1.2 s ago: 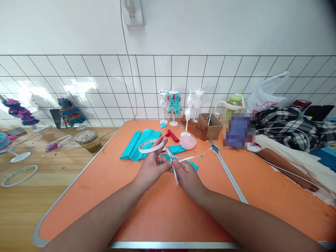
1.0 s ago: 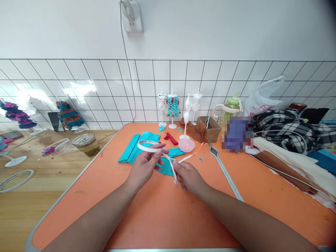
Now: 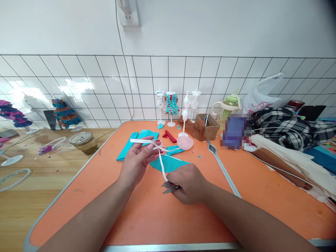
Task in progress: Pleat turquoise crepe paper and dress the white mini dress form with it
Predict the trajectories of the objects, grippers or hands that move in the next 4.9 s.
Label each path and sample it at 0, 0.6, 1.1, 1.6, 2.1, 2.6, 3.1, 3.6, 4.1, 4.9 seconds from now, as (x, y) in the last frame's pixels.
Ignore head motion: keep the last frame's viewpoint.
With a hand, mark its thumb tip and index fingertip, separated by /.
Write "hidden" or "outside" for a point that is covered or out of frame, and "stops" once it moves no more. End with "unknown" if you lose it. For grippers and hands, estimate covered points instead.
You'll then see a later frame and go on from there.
white double-sided tape roll: (143, 141) (143, 140) (152, 146) (156, 148) (155, 148) (148, 147) (137, 144) (155, 147) (162, 151) (149, 139)
black thread snips: (171, 187) (203, 182) (189, 161) (181, 167) (187, 158) (187, 158) (200, 150) (182, 161) (181, 168) (171, 163)
left hand: (154, 146)/(154, 139) (150, 146)/(148, 139) (148, 146)/(158, 149) (169, 162)/(167, 150) (168, 161)/(165, 149) (164, 152)/(162, 144) (141, 145)/(154, 141) (162, 149)/(167, 148) (170, 164)/(171, 155) (166, 156)/(161, 142)
right hand: (169, 185)/(176, 190) (191, 172)/(188, 172) (177, 163)/(172, 154) (171, 170)/(179, 175) (179, 159)/(178, 156) (176, 158)/(178, 160) (188, 151)/(184, 151) (170, 169)/(173, 169) (173, 179)/(173, 178) (172, 165)/(172, 171)

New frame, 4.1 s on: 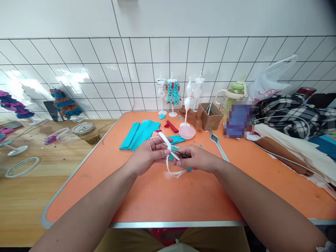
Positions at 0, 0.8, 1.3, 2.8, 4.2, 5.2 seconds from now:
white double-sided tape roll: (163, 138) (149, 126) (150, 129) (150, 130) (148, 132) (152, 134)
black thread snips: (182, 155) (172, 150) (173, 150) (175, 147) (187, 145) (182, 151)
left hand: (171, 151)/(172, 142) (167, 143)/(162, 129) (169, 147)/(163, 127) (176, 151)/(167, 128) (172, 149)/(163, 124) (167, 146)/(166, 130)
right hand: (175, 164)/(174, 164) (173, 152)/(174, 158) (175, 149)/(175, 159) (173, 150)/(178, 155) (180, 150)/(178, 140) (177, 158)/(171, 152)

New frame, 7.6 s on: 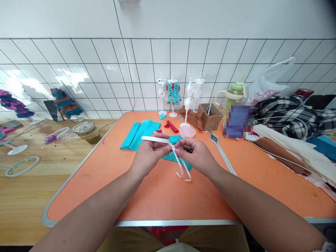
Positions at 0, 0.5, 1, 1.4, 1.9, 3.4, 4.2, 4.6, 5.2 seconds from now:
black thread snips: (186, 147) hidden hidden hidden hidden hidden (186, 147) (187, 153) (175, 166)
left hand: (174, 147)/(169, 138) (167, 141)/(163, 133) (171, 143)/(166, 135) (170, 142)/(164, 135) (173, 145)/(166, 135) (171, 147)/(167, 135) (172, 147)/(168, 132) (166, 140)/(165, 132) (166, 137)/(166, 134)
right hand: (175, 150)/(175, 150) (181, 144)/(180, 157) (176, 146)/(180, 161) (175, 147)/(179, 159) (175, 147)/(180, 158) (180, 144)/(180, 138) (182, 144)/(181, 128) (179, 156)/(181, 157) (174, 167)/(178, 171)

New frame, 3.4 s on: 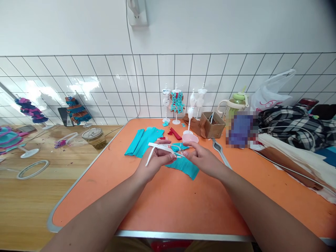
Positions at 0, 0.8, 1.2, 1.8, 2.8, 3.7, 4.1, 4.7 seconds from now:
white double-sided tape roll: (160, 146) (161, 147) (157, 144) (156, 144) (149, 144) (152, 144) (150, 142) (134, 133)
black thread snips: hidden (190, 155) (191, 162) (179, 175) (188, 184) (188, 184) (188, 184) (202, 189)
left hand: (175, 155)/(171, 143) (176, 155)/(172, 140) (171, 148)/(169, 140) (171, 145)/(170, 142) (162, 143)/(162, 142) (164, 144)/(163, 142) (162, 142)/(162, 140) (146, 133)/(145, 130)
right hand: (184, 152)/(183, 146) (185, 152)/(185, 137) (183, 165)/(184, 166) (178, 175)/(182, 180) unknown

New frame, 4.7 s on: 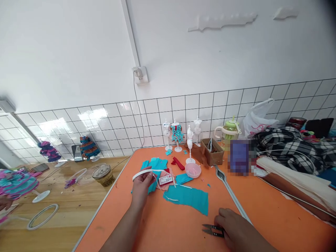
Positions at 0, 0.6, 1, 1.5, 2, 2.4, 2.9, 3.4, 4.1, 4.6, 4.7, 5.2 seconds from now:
white double-sided tape roll: (143, 173) (161, 182) (167, 186) (173, 185) (172, 184) (172, 179) (170, 185) (170, 185) (164, 179) (166, 181) stops
black thread snips: (214, 230) (195, 187) (197, 197) (192, 195) (192, 197) (194, 197) (194, 198) (194, 199) (186, 204) stops
left hand: (154, 172)/(152, 167) (173, 185)/(172, 181) (181, 192)/(180, 184) (182, 197)/(184, 194) (181, 192)/(181, 190) (184, 200)/(180, 187) (183, 201)/(181, 187) (185, 204)/(181, 187) (181, 197)/(175, 177) (185, 198)/(178, 179) stops
right hand: (228, 230)/(221, 234) (189, 187)/(185, 187) (186, 197)/(184, 191) (184, 199)/(187, 204) (184, 201)/(187, 195) (185, 201)/(185, 190) (187, 201)/(184, 190) (187, 200)/(184, 191) (187, 198)/(185, 211) (185, 198)/(187, 208) (184, 197)/(188, 209) (185, 197)/(191, 208)

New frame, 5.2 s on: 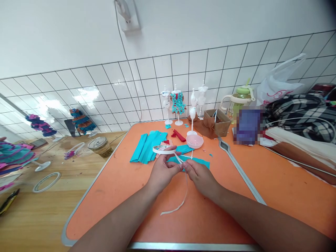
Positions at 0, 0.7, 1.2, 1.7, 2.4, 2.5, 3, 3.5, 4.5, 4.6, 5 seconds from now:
white double-sided tape roll: (164, 149) (155, 146) (142, 138) (111, 128) (137, 111) (135, 112) (155, 121) (158, 123) (160, 120) (162, 122) (140, 130)
black thread snips: (185, 169) (201, 163) (195, 156) (180, 144) (196, 151) (204, 148) (220, 123) stops
long turquoise crepe paper strip: (190, 162) (190, 162) (190, 162) (190, 162) (184, 170) (184, 174) stops
small folded turquoise crepe paper: (184, 149) (184, 149) (180, 153) (178, 136) (177, 124) stops
folded red crepe paper: (178, 135) (178, 135) (178, 135) (176, 126) (176, 122) stops
left hand: (185, 164)/(177, 145) (160, 145)/(163, 141) (144, 139)/(147, 135) (111, 130)/(116, 125) (147, 125)/(148, 114) (144, 123)/(146, 115) (170, 124)/(172, 126) (177, 128)/(176, 129) (172, 128)/(164, 129) (173, 130)/(166, 131) (157, 137)/(156, 140)
right hand: (184, 163)/(190, 174) (192, 158)/(191, 162) (190, 160)/(185, 153) (180, 147)/(180, 144) (198, 157)/(193, 154) (205, 152)/(201, 151) (176, 137)/(172, 132) (177, 133)/(177, 135) (178, 133)/(171, 138) (183, 133)/(177, 139) (221, 133)/(215, 135)

